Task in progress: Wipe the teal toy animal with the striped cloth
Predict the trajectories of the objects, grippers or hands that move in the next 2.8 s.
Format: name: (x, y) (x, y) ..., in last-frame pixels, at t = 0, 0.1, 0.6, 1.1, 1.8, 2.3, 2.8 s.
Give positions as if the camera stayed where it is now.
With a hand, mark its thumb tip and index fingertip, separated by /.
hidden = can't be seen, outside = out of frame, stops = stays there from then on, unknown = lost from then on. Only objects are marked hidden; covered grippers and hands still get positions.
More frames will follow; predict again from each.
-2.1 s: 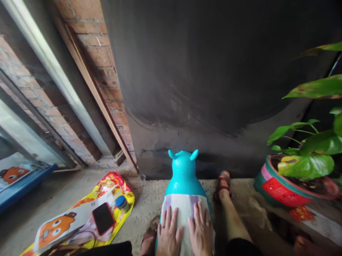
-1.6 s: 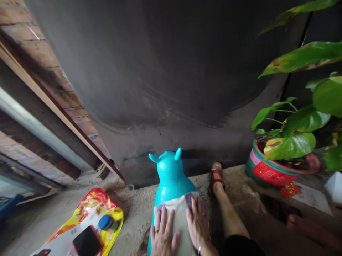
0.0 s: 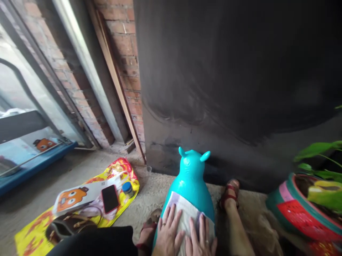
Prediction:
white and purple striped cloth: (186, 220) (187, 215) (186, 205) (185, 202) (180, 218) (183, 204) (179, 222)
left hand: (181, 230)/(180, 211) (181, 221)/(180, 205) (181, 213)/(179, 197) (177, 203)/(176, 192) (174, 224)/(172, 210) (175, 206)/(176, 199) (168, 220)/(167, 211)

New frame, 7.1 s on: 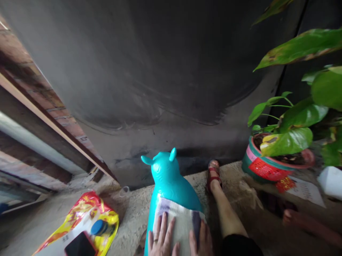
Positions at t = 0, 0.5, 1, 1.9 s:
white and purple striped cloth: hidden (174, 209) (174, 218) (172, 237)

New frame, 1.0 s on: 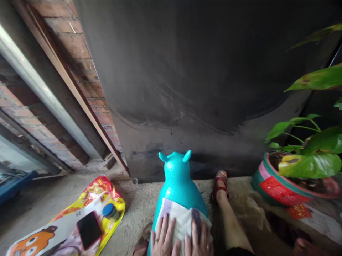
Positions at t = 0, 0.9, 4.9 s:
white and purple striped cloth: (180, 215) (177, 233) (172, 238)

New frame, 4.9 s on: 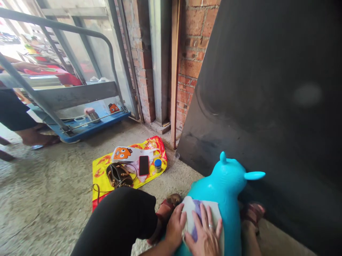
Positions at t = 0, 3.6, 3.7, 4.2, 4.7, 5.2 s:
white and purple striped cloth: (200, 222) (210, 215) (211, 207) (215, 219) (215, 207) (209, 221)
left hand: (184, 212)/(184, 205) (203, 213)/(206, 198) (206, 207)/(207, 192) (206, 219)/(211, 205) (211, 209)/(214, 195) (196, 226)/(201, 209)
right hand: (190, 228)/(193, 214) (222, 217)/(230, 211) (222, 209)/(229, 203) (248, 202)/(252, 201) (228, 212)/(232, 209) (226, 215)/(228, 207)

